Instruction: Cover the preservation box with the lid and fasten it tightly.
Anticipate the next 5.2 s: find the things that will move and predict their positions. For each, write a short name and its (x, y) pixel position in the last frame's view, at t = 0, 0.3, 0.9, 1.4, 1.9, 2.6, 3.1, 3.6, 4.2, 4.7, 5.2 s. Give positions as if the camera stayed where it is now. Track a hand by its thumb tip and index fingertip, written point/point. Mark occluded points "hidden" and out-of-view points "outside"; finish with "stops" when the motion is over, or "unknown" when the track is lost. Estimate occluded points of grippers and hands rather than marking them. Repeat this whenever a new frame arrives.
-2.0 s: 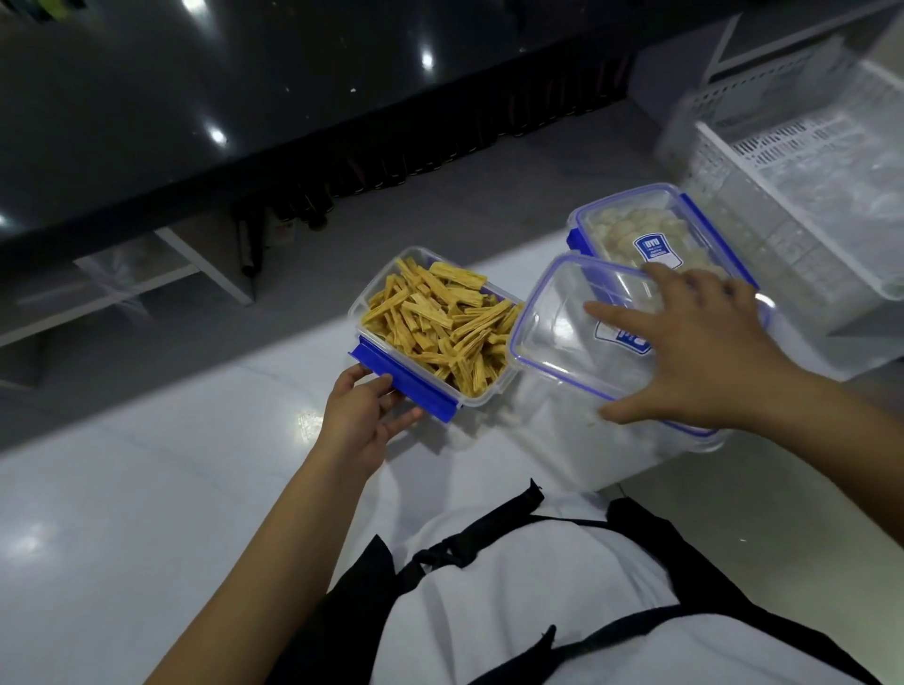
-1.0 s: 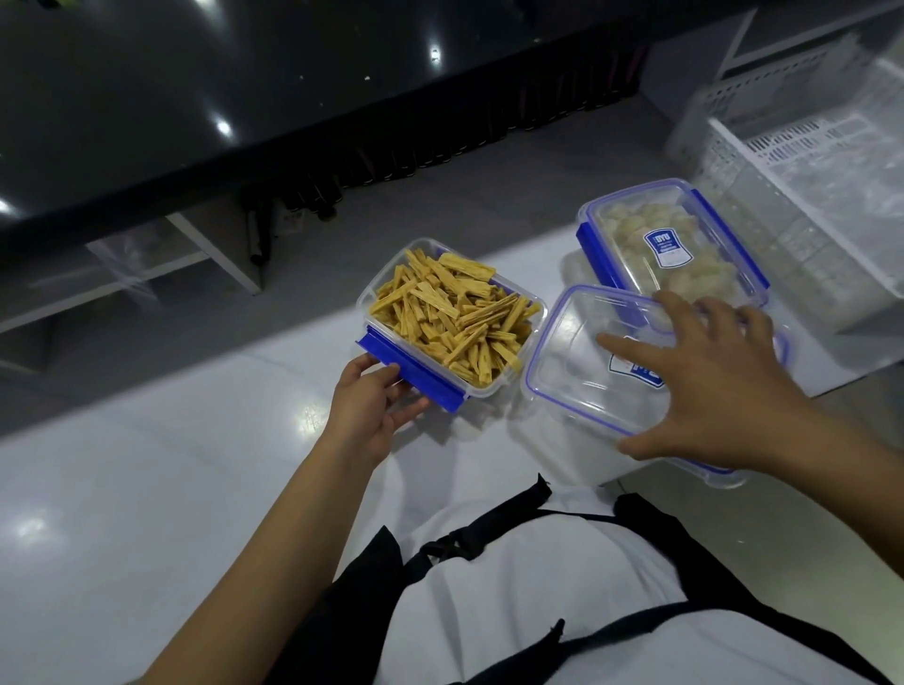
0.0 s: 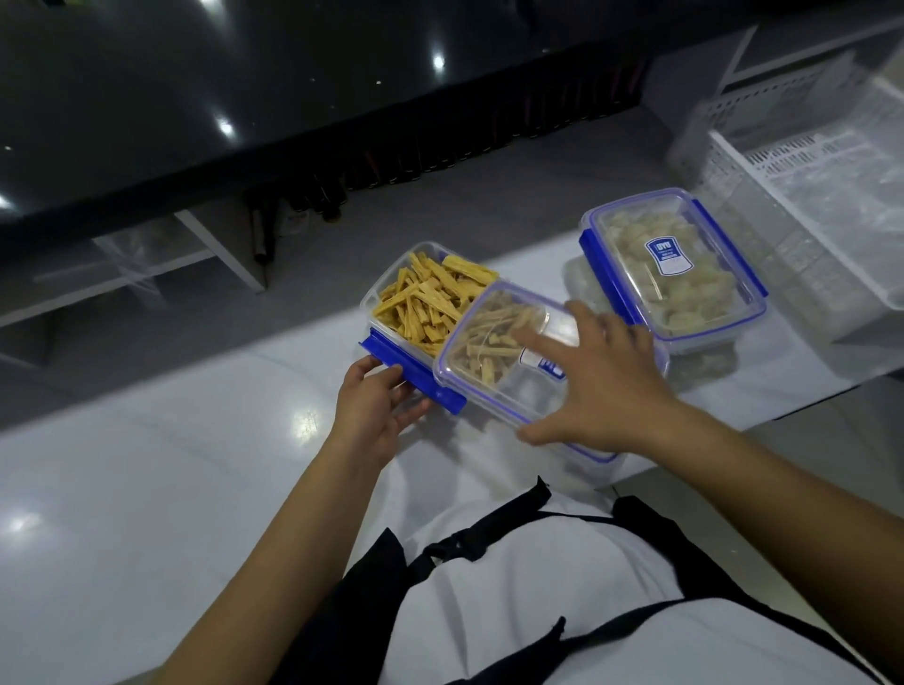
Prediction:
clear lid with blue rim: (549, 367) (552, 370) (515, 359) (535, 361) (580, 385) (534, 374) (498, 350) (461, 339) (449, 360) stops
preservation box with yellow food: (451, 323) (451, 326) (451, 330) (455, 335) (457, 336) (455, 338) (456, 339) (454, 349) (449, 370) stops
left hand: (404, 369)/(391, 356) (404, 368)/(392, 358) (403, 373)/(393, 357) (405, 377)/(394, 357) (408, 379)/(391, 360) (407, 380)/(392, 360) (404, 381)/(391, 361) (395, 386)/(385, 362) (418, 390)/(374, 349) stops
right hand: (513, 436)/(514, 323) (520, 436)/(526, 315) (473, 412)/(493, 314) (490, 418)/(512, 310) (539, 449)/(552, 337) (498, 433)/(507, 328) (459, 403)/(473, 304) (417, 391)/(443, 305) (446, 404)/(449, 342) (494, 352)/(506, 299) (494, 350)/(499, 300)

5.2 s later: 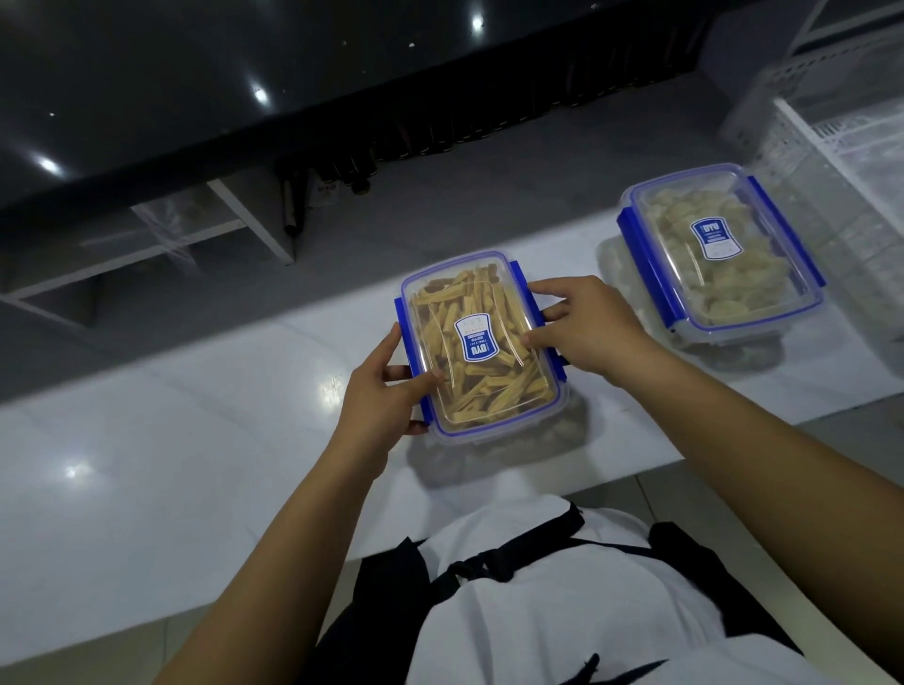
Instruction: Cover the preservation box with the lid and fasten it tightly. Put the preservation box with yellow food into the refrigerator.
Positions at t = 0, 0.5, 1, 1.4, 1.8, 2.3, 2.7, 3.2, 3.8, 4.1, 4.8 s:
clear lid with blue rim: (477, 340) (471, 358) (483, 490) outside outside hidden hidden hidden hidden hidden hidden
preservation box with yellow food: (479, 349) (472, 366) (478, 499) outside outside hidden hidden hidden hidden hidden hidden
left hand: (437, 366)/(400, 324) (430, 375)/(405, 329) (440, 478)/(447, 405) (672, 637)/(731, 547) outside outside unknown
right hand: (520, 332)/(527, 280) (517, 355)/(529, 307) (531, 523)/(571, 455) outside outside outside unknown

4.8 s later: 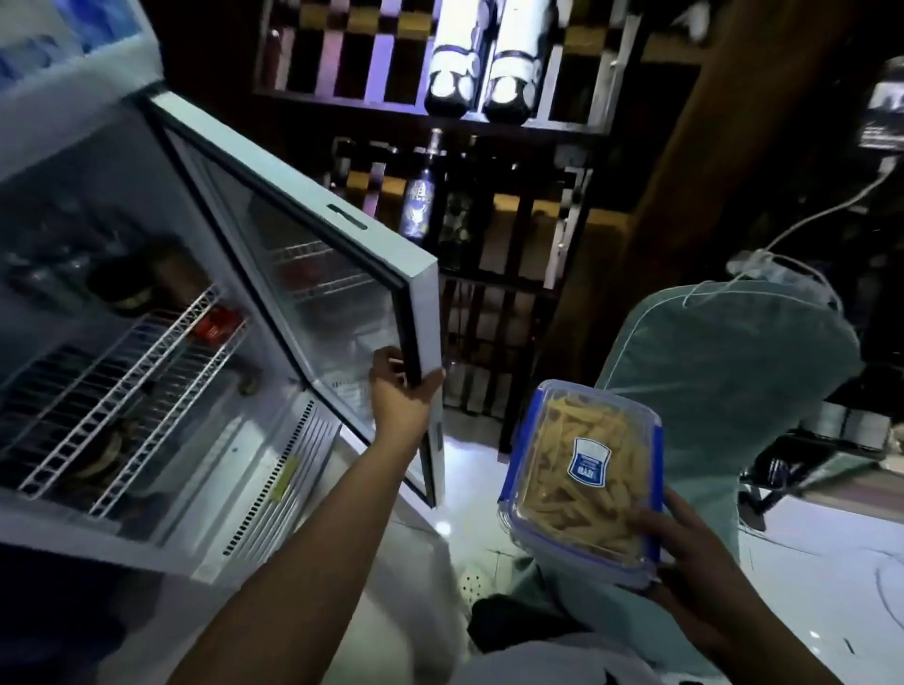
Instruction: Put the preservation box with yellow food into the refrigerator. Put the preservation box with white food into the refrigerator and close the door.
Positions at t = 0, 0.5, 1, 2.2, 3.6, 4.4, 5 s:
clear lid with blue rim: (588, 466) (590, 387) (425, 364) (107, 320) (86, 326) stops
preservation box with yellow food: (583, 480) (584, 401) (429, 376) (124, 330) (106, 334) stops
glass refrigerator door: (311, 297) (344, 267) (385, 286) stops
left hand: (442, 373)/(410, 359) (499, 290)/(474, 287) (391, 396)/(383, 378) (133, 339)/(87, 339) (178, 372)/(112, 368) outside unknown
right hand: (621, 517)/(621, 473) (621, 424)/(627, 397) (465, 374)/(455, 347) (171, 322)/(146, 302) (176, 354)/(142, 328) outside unknown

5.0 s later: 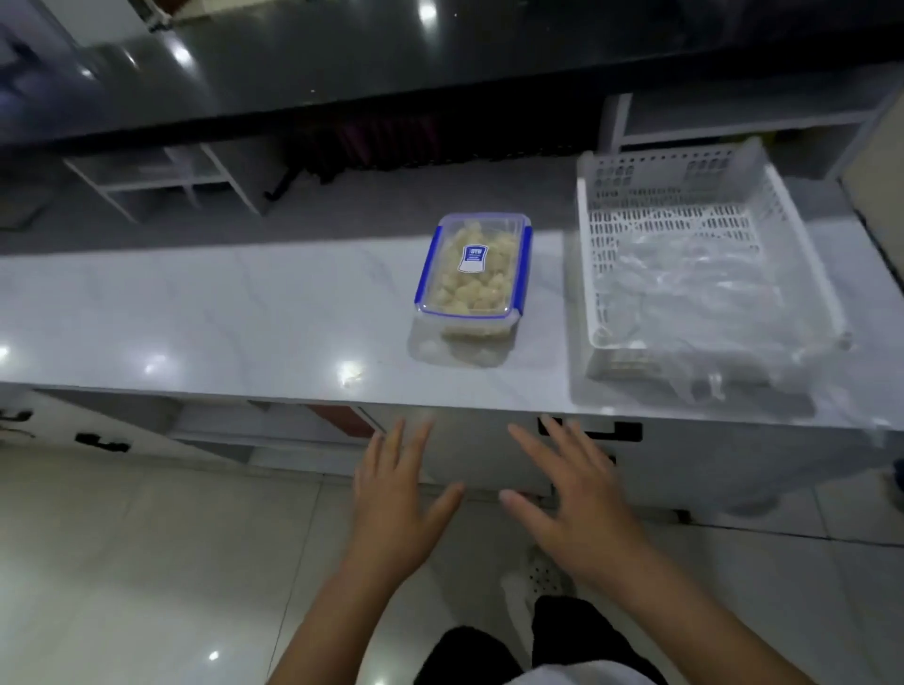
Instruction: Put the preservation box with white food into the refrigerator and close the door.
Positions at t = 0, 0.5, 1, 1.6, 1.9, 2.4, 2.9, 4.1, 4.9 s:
preservation box with white food: (475, 271) (475, 270) (456, 358) (621, 683) outside outside hidden hidden hidden
left hand: (461, 483)/(426, 416) (440, 285)/(423, 252) (399, 357)/(416, 316) (528, 626)/(608, 574) outside outside unknown
right hand: (501, 490)/(509, 421) (458, 317)/(476, 281) (444, 403)/(473, 380) outside outside unknown

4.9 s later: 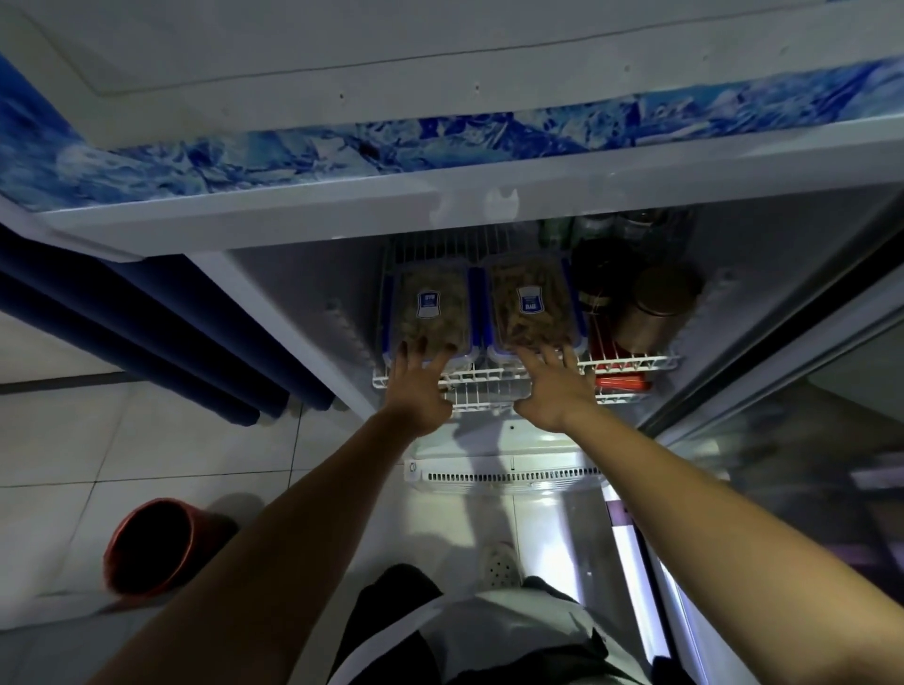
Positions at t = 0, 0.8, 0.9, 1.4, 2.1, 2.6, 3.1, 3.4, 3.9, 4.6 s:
glass refrigerator door: (805, 473) (805, 473) (805, 473) (805, 473) (783, 629) (674, 537) (533, 453) (490, 422) (349, 461) hidden
left hand: (447, 397)/(449, 336) (429, 488)/(419, 413) (412, 531)/(397, 447) outside unknown
right hand: (514, 402)/(517, 340) (469, 497)/(494, 418) (461, 540)/(490, 462) unknown

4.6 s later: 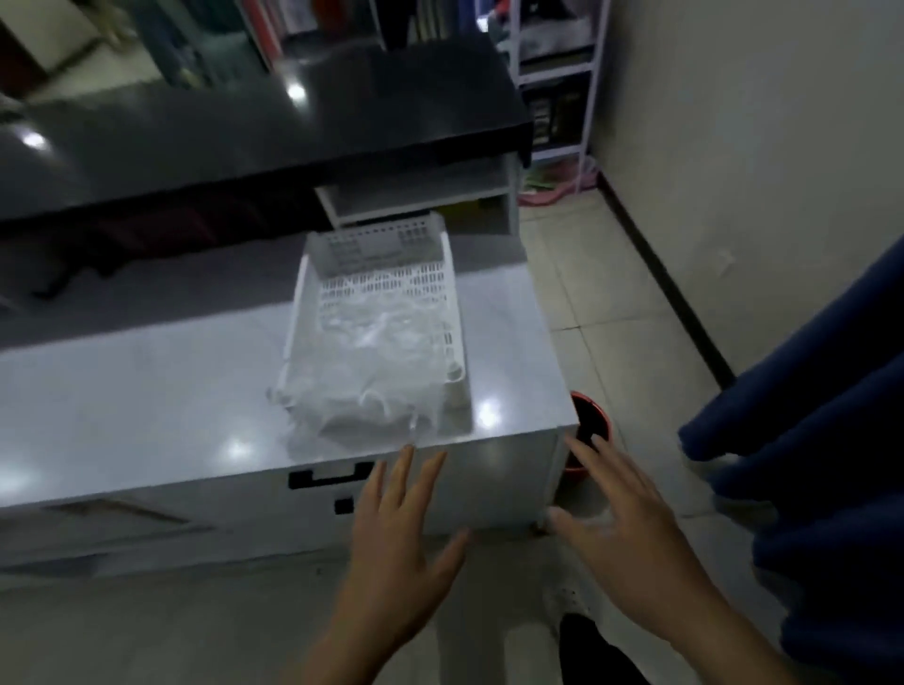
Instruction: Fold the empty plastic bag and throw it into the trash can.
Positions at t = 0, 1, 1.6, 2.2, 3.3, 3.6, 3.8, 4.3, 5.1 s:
clear plastic bag: (370, 353) (280, 317) (170, 333) (188, 378) (202, 398) (199, 393) (193, 394) (166, 376) (166, 376)
clear plastic bag: hidden hidden (386, 359) (386, 359) (386, 359) (386, 359) (386, 359) (386, 359) (360, 331)
left hand: (472, 522)/(443, 441) (195, 273)/(198, 272) (61, 385)/(62, 378) (91, 347)/(98, 319) (227, 347)/(223, 323) (197, 385)/(188, 353) (185, 389)/(176, 358) (232, 336)/(232, 300) (324, 300)/(339, 270)
right hand: (546, 506)/(564, 429) (302, 274)/(295, 276) (135, 397)/(141, 401) (200, 339)/(213, 312) (196, 406)/(237, 360) (194, 410)/(233, 361) (188, 412)/(229, 360) (177, 335)/(213, 294) (350, 277)/(358, 235)

